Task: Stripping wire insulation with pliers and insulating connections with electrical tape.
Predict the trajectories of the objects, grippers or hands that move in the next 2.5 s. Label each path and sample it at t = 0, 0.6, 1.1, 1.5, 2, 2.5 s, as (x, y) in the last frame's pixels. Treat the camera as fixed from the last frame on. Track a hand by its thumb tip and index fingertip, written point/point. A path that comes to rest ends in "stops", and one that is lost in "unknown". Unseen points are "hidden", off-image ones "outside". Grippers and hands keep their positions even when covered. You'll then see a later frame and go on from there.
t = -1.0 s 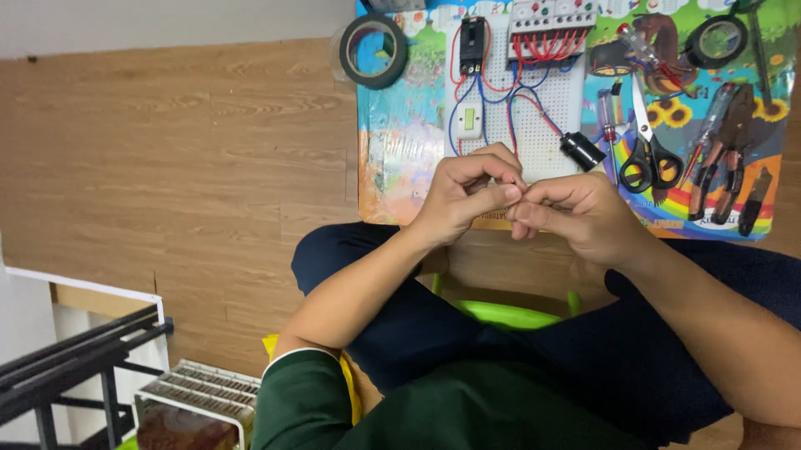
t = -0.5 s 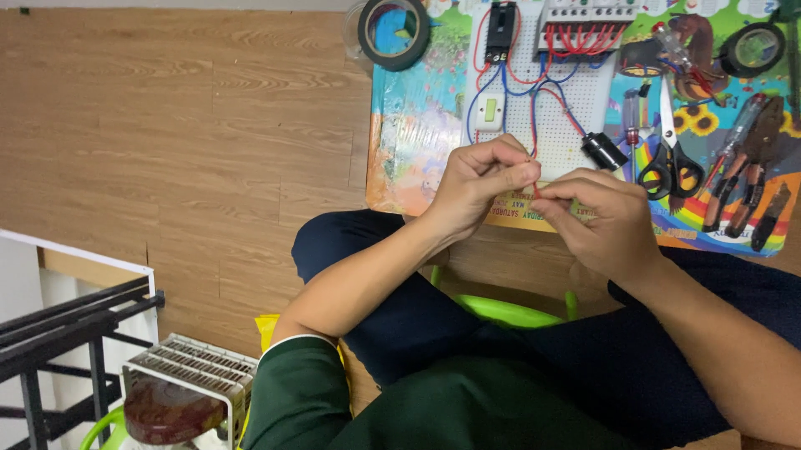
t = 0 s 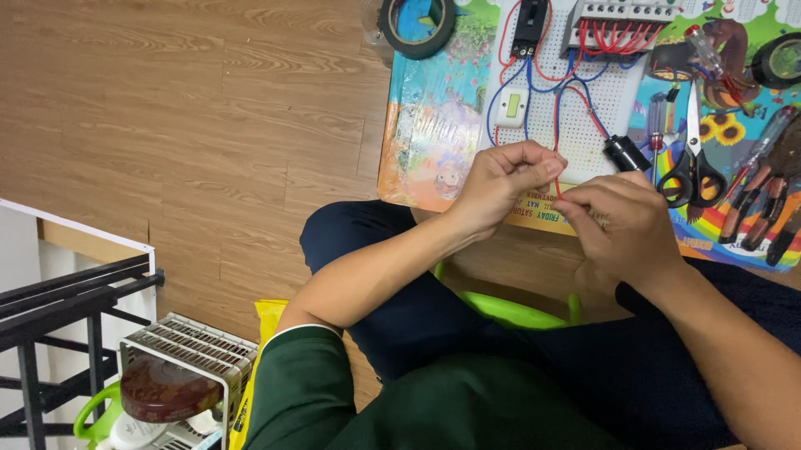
short red and blue wire pieces: (557, 188) (565, 181) (568, 188) (585, 228) (582, 214) (584, 201)
left hand: (558, 167)/(560, 168) (559, 168)/(566, 164) (567, 177)/(576, 182) (578, 226)/(577, 240) (571, 217)/(571, 226) (572, 203)/(572, 212)
right hand: (554, 204)/(564, 207) (568, 188)/(568, 201) (594, 192)/(592, 174) (593, 232)/(589, 227) (594, 210)/(593, 213) (594, 197)/(600, 201)

